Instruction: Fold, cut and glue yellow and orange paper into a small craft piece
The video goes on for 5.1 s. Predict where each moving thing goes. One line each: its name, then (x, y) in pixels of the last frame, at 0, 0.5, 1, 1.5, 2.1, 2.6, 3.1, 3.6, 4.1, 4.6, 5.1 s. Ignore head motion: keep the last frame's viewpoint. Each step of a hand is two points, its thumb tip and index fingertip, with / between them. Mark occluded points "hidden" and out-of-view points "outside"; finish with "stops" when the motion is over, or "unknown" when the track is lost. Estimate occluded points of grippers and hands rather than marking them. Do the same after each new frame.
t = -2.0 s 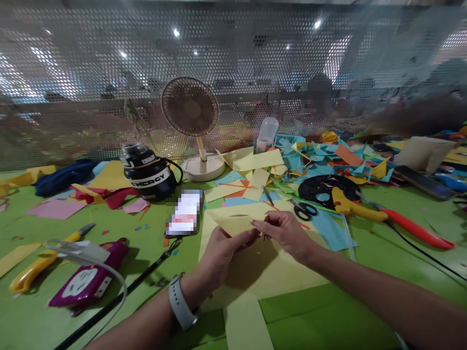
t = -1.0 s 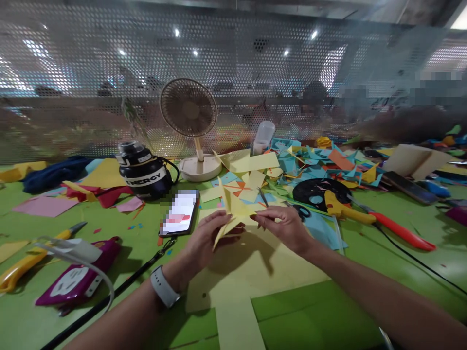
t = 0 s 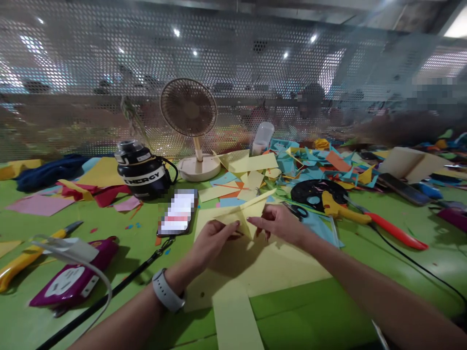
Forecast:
folded yellow paper piece: (244, 215) (241, 204) (222, 194) (217, 192) (220, 194) stops
black-handled scissors: (296, 209) (287, 208) (268, 208) (249, 231) stops
left hand: (244, 223)/(244, 232) (234, 214)/(233, 222) (217, 205)/(216, 216) (212, 203)/(213, 212) (217, 205)/(216, 217) stops
right hand: (251, 219)/(258, 225) (296, 216)/(297, 213) (266, 215)/(276, 215) (244, 242)/(259, 244) (244, 241)/(257, 244) (244, 239)/(258, 243) (245, 239)/(257, 243) (244, 238)/(256, 244) (244, 238)/(257, 243) stops

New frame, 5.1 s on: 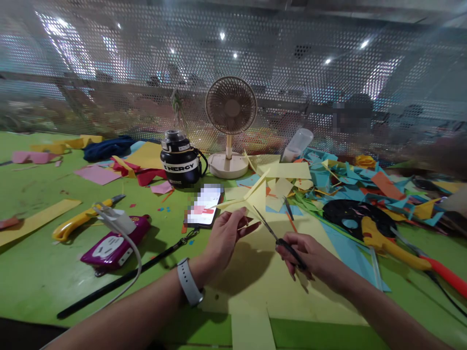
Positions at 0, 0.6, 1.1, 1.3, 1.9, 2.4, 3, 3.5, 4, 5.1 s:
black-handled scissors: (280, 242) (280, 240) (280, 240) (280, 240) (279, 238) (279, 238) (280, 238) (279, 238) (279, 238) (320, 212)
right hand: (271, 248)/(284, 257) (272, 249)/(286, 255) (273, 247)/(286, 254) (273, 247)/(286, 255) (274, 247)/(286, 253) (274, 246)/(285, 254) (272, 247)/(285, 254) (271, 247)/(282, 254) (273, 247)/(283, 254) (307, 217)/(319, 227)

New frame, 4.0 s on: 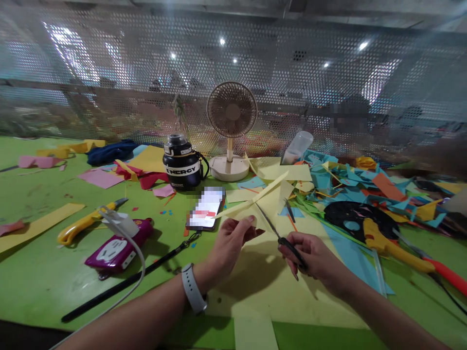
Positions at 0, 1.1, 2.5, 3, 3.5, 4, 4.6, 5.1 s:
folded yellow paper piece: (262, 205) (257, 206) (274, 230) (273, 237) (273, 231) stops
black-handled scissors: (281, 240) (322, 214) hidden (336, 239) stops
left hand: (255, 215)/(244, 230) (250, 215)/(243, 223) (264, 233)/(255, 236) (267, 226)/(266, 222) (270, 230)/(267, 217) (272, 236)/(273, 226) (272, 232)/(273, 225) (272, 231)/(273, 224)
right hand: (275, 249)/(284, 256) (308, 219)/(321, 229) (297, 238)/(283, 231) (294, 242)/(277, 236) (291, 237)/(282, 235) (292, 233)/(287, 232) (294, 231)/(289, 235) (289, 234)/(289, 239)

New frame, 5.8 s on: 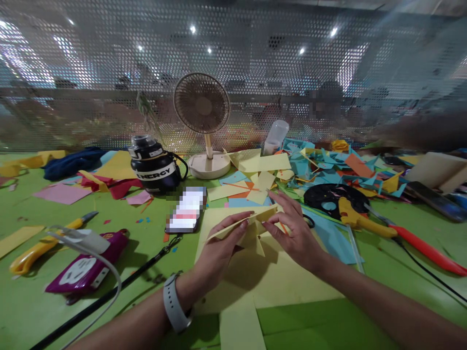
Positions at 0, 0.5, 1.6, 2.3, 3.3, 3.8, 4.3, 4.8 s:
folded yellow paper piece: (252, 224) (251, 225) (251, 223) (250, 223) (254, 221) (255, 224) (256, 231) (256, 237)
left hand: (250, 223)/(251, 214) (256, 230)/(252, 217) (253, 229)/(250, 220) (254, 233)/(252, 224) (253, 230)/(249, 218) (222, 196)/(242, 205) (252, 235)/(251, 243) (253, 232)/(253, 241)
right hand: (266, 224)/(269, 229) (265, 224)/(268, 229) (263, 223)/(268, 231) (263, 224)/(267, 231) (260, 232)/(260, 222) (266, 225)/(267, 223) (259, 234)/(261, 230) (258, 237)/(260, 232)

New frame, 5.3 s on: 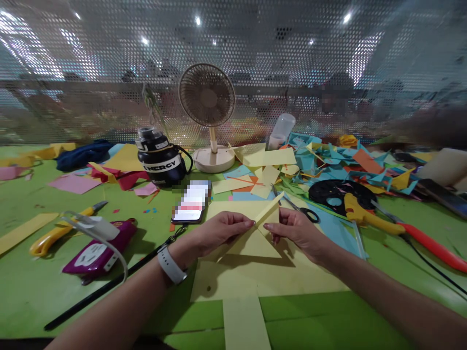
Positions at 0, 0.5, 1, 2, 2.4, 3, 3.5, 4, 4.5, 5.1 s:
left hand: (257, 224)/(254, 235) (256, 224)/(253, 236) (259, 224)/(254, 235) (256, 227)/(251, 236) (249, 228)/(244, 235) (247, 226)/(243, 233) (245, 248)/(251, 243) (242, 256)/(253, 245) (245, 257)/(254, 246) (250, 236)/(242, 248)
right hand: (264, 228)/(264, 224) (263, 228)/(264, 224) (262, 229)/(263, 226) (263, 220)/(270, 225) (267, 220)/(276, 224) (263, 230)/(271, 234) (256, 228)/(271, 235) (258, 229)/(273, 233) stops

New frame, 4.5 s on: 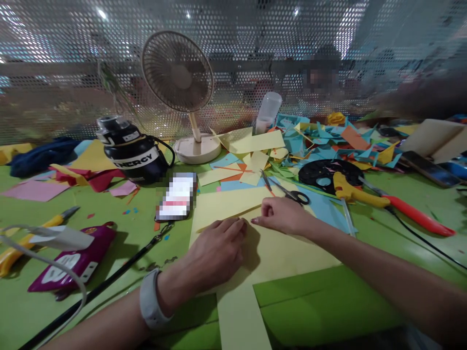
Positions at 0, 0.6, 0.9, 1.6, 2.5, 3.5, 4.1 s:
left hand: (237, 247)/(247, 234) (241, 226)/(233, 238) (255, 224)/(238, 249) (240, 221)/(225, 233) (230, 213)/(230, 218) (239, 229)/(242, 234) (235, 226)/(243, 227)
right hand: (254, 221)/(265, 219) (253, 219)/(265, 218) (253, 219)/(265, 218) (254, 219)/(265, 219) (256, 228)/(248, 223) (254, 228)/(250, 229) (255, 224)/(248, 218)

